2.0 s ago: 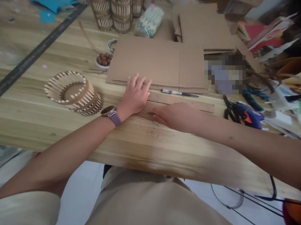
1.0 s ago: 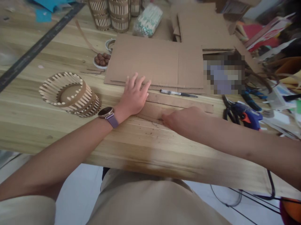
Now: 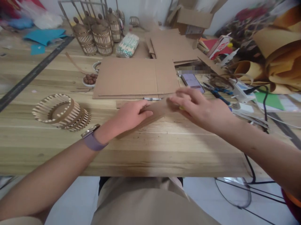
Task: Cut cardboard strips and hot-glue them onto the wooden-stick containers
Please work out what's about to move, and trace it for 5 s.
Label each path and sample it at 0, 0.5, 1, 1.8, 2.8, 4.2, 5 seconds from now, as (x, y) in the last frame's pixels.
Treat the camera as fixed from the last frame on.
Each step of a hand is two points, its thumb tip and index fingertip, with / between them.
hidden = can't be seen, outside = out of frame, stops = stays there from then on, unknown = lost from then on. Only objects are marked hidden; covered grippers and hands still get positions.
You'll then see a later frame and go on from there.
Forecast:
yellow and black utility knife: (181, 108) (177, 113) (187, 151) (156, 124) (150, 124) (172, 126) (158, 126)
wide cardboard strip: (156, 110) (141, 98) (144, 150) (141, 130) stops
left hand: (151, 111)/(150, 108) (145, 116)/(141, 115) (119, 132)/(123, 131) (147, 115)/(146, 103) (147, 116)/(145, 103) (153, 123)/(145, 105) (144, 109)/(143, 101)
right hand: (181, 108)/(171, 99) (172, 118)/(169, 117) (186, 146)/(181, 149) (159, 124)/(160, 125) (160, 122)/(153, 123) (186, 124)/(175, 127) (161, 126)/(163, 126)

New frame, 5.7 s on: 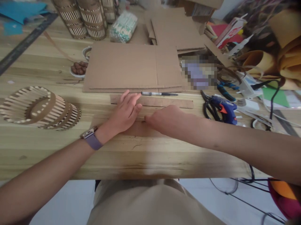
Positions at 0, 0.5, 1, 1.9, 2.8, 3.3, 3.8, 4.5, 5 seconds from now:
yellow and black utility knife: (180, 125) (195, 125) (197, 125) (204, 124) (199, 120) (213, 120) (213, 131) (199, 131) (195, 128)
wide cardboard strip: (132, 128) (134, 128) (136, 128) (141, 129) (141, 127) (142, 127) (141, 128) (138, 122) (135, 118)
left hand: (141, 106)/(142, 96) (142, 107)/(142, 96) (131, 129)/(132, 117) (124, 136)/(123, 136) (133, 131)/(148, 133) (132, 131)/(148, 133) (134, 131)/(148, 133) (127, 125)/(142, 127) (122, 122)/(142, 123)

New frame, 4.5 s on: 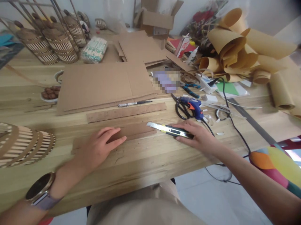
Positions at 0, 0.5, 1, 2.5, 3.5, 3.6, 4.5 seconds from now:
yellow and black utility knife: (173, 131) (170, 129) (169, 127) (170, 133) (166, 129) (165, 128) (159, 135)
wide cardboard strip: (119, 134) (115, 132) (120, 139) (119, 139) (121, 146) (120, 147) (119, 149)
left hand: (107, 140)/(123, 138) (102, 138)/(122, 134) (114, 145)/(130, 139) (120, 144)/(132, 138) (129, 139)/(137, 135) (129, 139)/(137, 135) (132, 140)/(139, 131)
right hand: (177, 136)/(170, 126) (177, 134)/(170, 124) (175, 132)/(169, 122) (174, 138)/(167, 128) (169, 134)/(163, 125) (168, 135)/(162, 126) (162, 141)/(157, 130)

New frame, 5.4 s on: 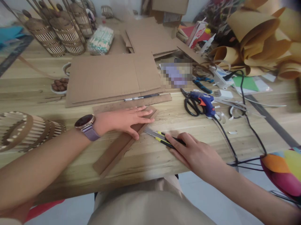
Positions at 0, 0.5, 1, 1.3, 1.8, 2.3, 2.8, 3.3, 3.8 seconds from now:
yellow and black utility knife: (165, 139) (158, 145) (151, 155) (148, 156) (144, 166) (132, 172) (127, 175) (128, 171) (150, 174)
right hand: (170, 146)/(165, 133) (164, 155)/(159, 141) (159, 163)/(153, 150) (158, 167)/(151, 153) (154, 174)/(145, 161) (146, 179)/(136, 167) (141, 179)/(128, 170) (141, 174)/(129, 166) (163, 175)/(152, 167)

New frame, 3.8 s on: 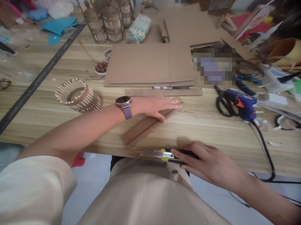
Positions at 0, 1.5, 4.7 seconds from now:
yellow and black utility knife: (170, 156) hidden (218, 121)
wide cardboard strip: (150, 123) (141, 105) (179, 93)
left hand: (166, 120)/(179, 106) (110, 100)/(115, 109) unknown
right hand: (184, 160)/(173, 150) (148, 107)/(141, 97) (226, 106)/(222, 99)

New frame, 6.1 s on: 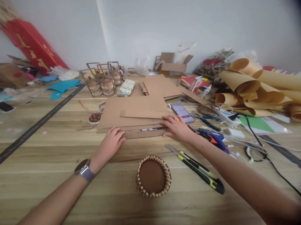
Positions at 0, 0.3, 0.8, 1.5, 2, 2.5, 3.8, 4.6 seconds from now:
thin cardboard strip: (134, 158) (134, 158) (143, 136) (133, 141) stops
round wooden-stick container: (154, 176) (154, 176) (152, 174) (147, 168) (145, 167) (146, 165) (150, 165) (151, 164)
round wooden-stick container: hidden hidden hidden (151, 141) (151, 135) (152, 137) (152, 137) (154, 134)
left hand: (123, 136)/(124, 133) (124, 134)/(126, 130) (129, 143)/(127, 144) (144, 182)/(140, 183) (145, 165)/(140, 168) (152, 157)/(148, 166) (146, 161)/(144, 156) (148, 133)/(146, 135)
right hand: (163, 134)/(160, 124) (162, 131)/(160, 124) (159, 199)/(157, 184) (155, 152)/(155, 148) (155, 144)/(154, 136) (156, 179)/(150, 150) (167, 155)/(161, 145) (166, 141)/(167, 127)

